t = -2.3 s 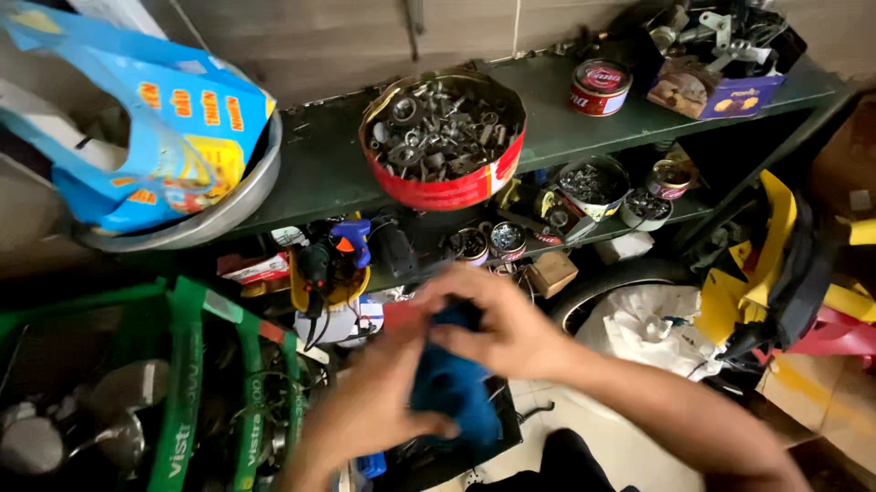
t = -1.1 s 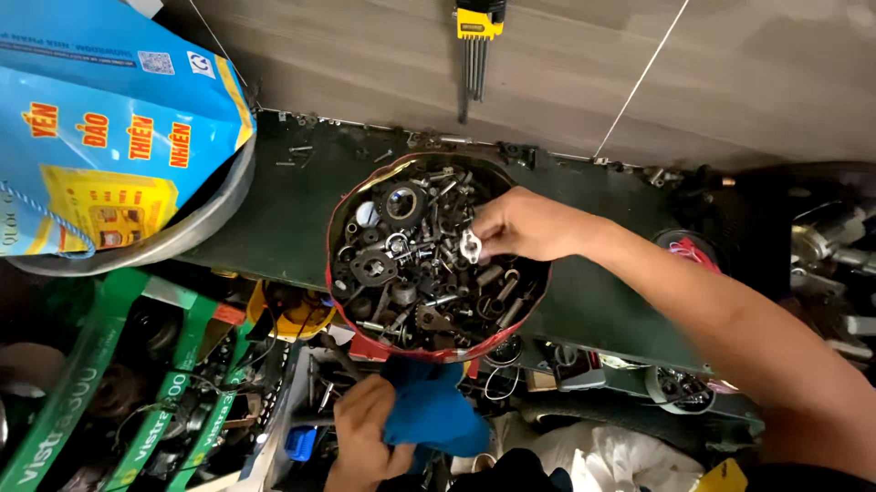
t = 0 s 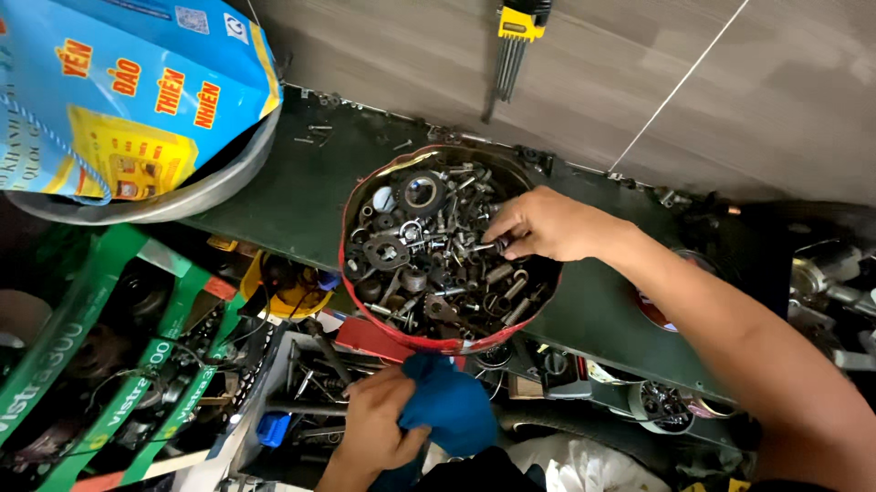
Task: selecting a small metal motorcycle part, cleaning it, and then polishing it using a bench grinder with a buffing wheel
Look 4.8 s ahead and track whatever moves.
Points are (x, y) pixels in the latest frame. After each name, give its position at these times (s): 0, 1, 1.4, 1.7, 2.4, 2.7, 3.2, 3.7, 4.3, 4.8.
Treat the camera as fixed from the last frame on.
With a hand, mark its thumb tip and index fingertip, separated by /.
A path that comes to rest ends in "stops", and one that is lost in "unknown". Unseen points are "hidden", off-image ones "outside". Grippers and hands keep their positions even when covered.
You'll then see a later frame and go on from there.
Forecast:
blue cloth: (446, 406) (445, 412) (457, 411) (467, 432) (492, 419) (474, 437) outside outside outside hidden
long thin metal bolt: (485, 246) (479, 219) (489, 249) (503, 376) (498, 404) (494, 421) outside outside outside hidden
left hand: (429, 417)/(404, 413) (432, 419)/(409, 413) (445, 436)/(441, 357) (444, 414)/(481, 363) (498, 404)/(504, 398) (485, 419)/(494, 415) outside outside outside unknown
right hand: (506, 258)/(485, 243) (491, 222)/(478, 217) (523, 250)/(516, 244) (527, 408)/(523, 396) (520, 413)/(518, 399) (510, 431)/(506, 413) outside outside outside unknown

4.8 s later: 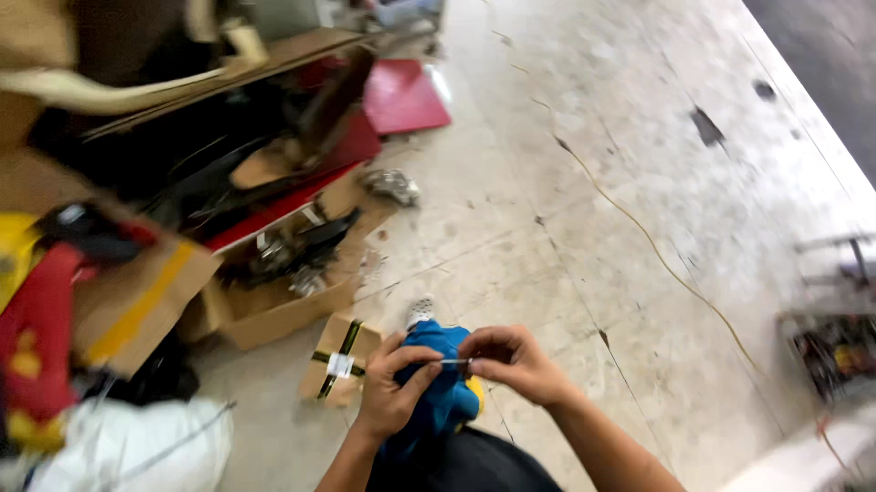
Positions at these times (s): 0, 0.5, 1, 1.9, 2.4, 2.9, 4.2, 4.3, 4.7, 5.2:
blue cloth: (438, 383) (514, 80) outside outside outside outside (585, 269) (553, 303) outside (275, 473)
long thin metal bolt: (453, 362) (581, 141) outside outside outside outside (555, 269) (531, 304) (420, 443) (323, 373)
left hand: (438, 363)/(440, 356) (571, 123)/(573, 119) outside outside outside outside (567, 276)/(559, 278) (543, 308)/(534, 312) (427, 447)/(422, 447) (316, 388)/(317, 388)
right hand: (468, 369)/(462, 357) (591, 162)/(592, 162) outside/(662, 1) outside outside outside (552, 263)/(551, 262) (528, 299)/(527, 295) (404, 450)/(413, 413) (332, 360)/(335, 357)

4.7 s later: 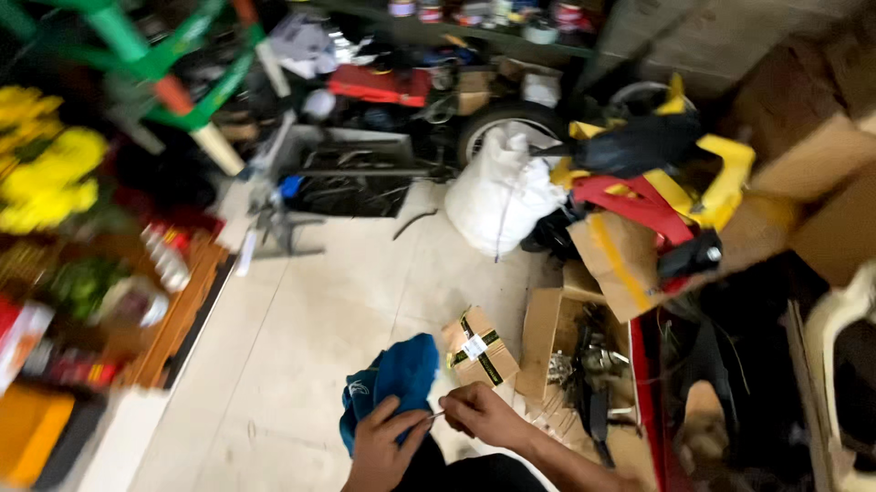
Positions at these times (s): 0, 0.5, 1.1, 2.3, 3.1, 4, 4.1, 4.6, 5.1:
blue cloth: (391, 385) (508, 310) outside hidden hidden hidden hidden hidden hidden
long thin metal bolt: (435, 415) (546, 382) outside hidden hidden hidden hidden hidden hidden
left hand: (430, 419)/(430, 414) (539, 377)/(535, 375) outside unknown
right hand: (440, 400)/(459, 427) (544, 396)/(543, 398) outside outside unknown

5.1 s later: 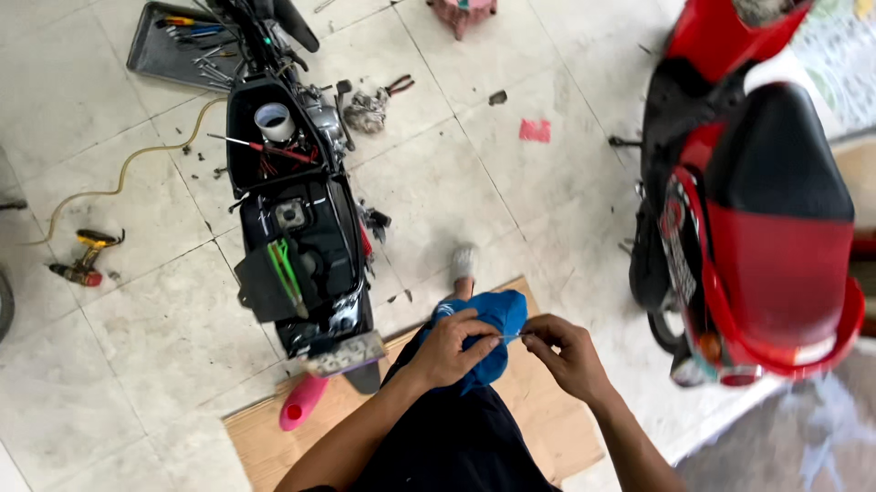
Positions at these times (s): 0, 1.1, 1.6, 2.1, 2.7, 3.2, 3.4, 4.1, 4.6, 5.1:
blue cloth: (482, 328) (410, 13) (384, 55) (373, 52) (371, 56) outside outside (482, 36) (552, 276) outside
long thin metal bolt: (512, 336) outside (407, 23) (372, 25) (364, 22) (364, 22) (364, 22) (364, 22) hidden hidden
long thin metal bolt: hidden (334, 26) (334, 26) (336, 28) hidden hidden hidden hidden (529, 286) outside
left hand: (497, 340)/(501, 340) (404, 28)/(402, 54) (375, 62)/(367, 78) (347, 59)/(343, 57) (376, 54)/(379, 59) (425, 9)/(426, 20) outside (513, 13)/(494, 53) (534, 265)/(547, 269) outside
right hand: (526, 340)/(522, 341) outside (410, 31)/(413, 37) (375, 38)/(377, 37) (384, 58)/(384, 58) outside outside (470, 37)/(484, 39) (496, 277)/(505, 273) outside

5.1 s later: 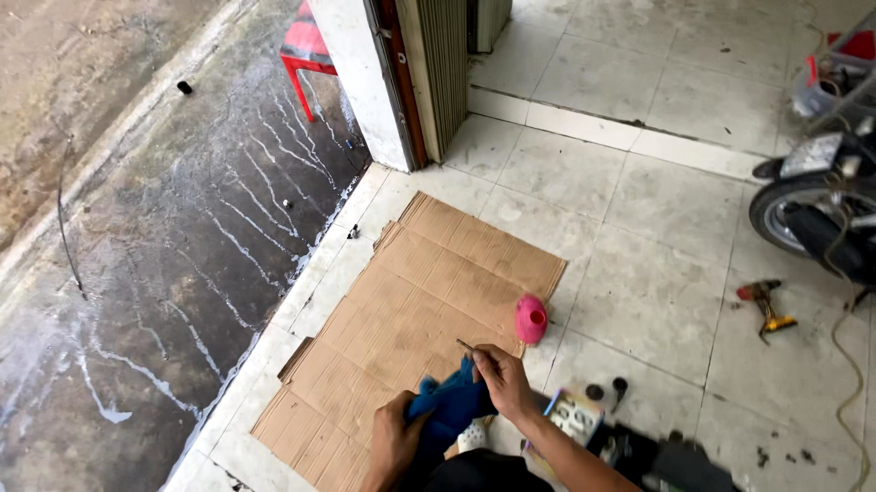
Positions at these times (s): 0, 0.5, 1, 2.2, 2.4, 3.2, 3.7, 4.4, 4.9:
blue cloth: (448, 406) (452, 127) outside outside outside outside outside outside outside
long thin metal bolt: (467, 346) (480, 114) outside outside outside outside outside outside outside
left hand: (433, 405)/(421, 414) (440, 164)/(449, 167) (543, 6)/(544, 17) outside outside outside outside outside outside
right hand: (476, 354)/(470, 362) (485, 147)/(482, 146) (553, 16)/(551, 24) outside outside outside outside outside outside

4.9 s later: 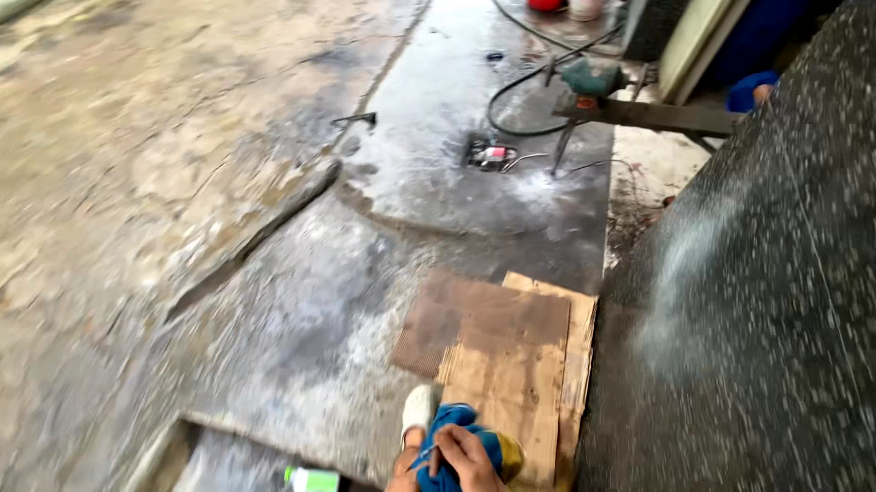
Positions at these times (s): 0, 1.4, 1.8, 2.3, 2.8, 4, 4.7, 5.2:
blue cloth: (458, 440) (571, 161) stops
long thin metal bolt: (427, 452) (605, 206) (589, 200) (573, 138) (549, 116) (542, 108) stops
left hand: (428, 453)/(429, 462) (566, 141)/(569, 155) (570, 118)/(577, 128) (574, 125)/(572, 124) (547, 111)/(544, 112) (539, 106)/(537, 105) (544, 112)/(543, 114) (543, 111)/(542, 113)
right hand: (446, 427)/(436, 448) (611, 199)/(608, 211) (590, 194)/(591, 204) (577, 139)/(575, 140) (553, 119)/(552, 116) (546, 111)/(545, 112) (548, 105)/(546, 107) (549, 103)/(546, 105)

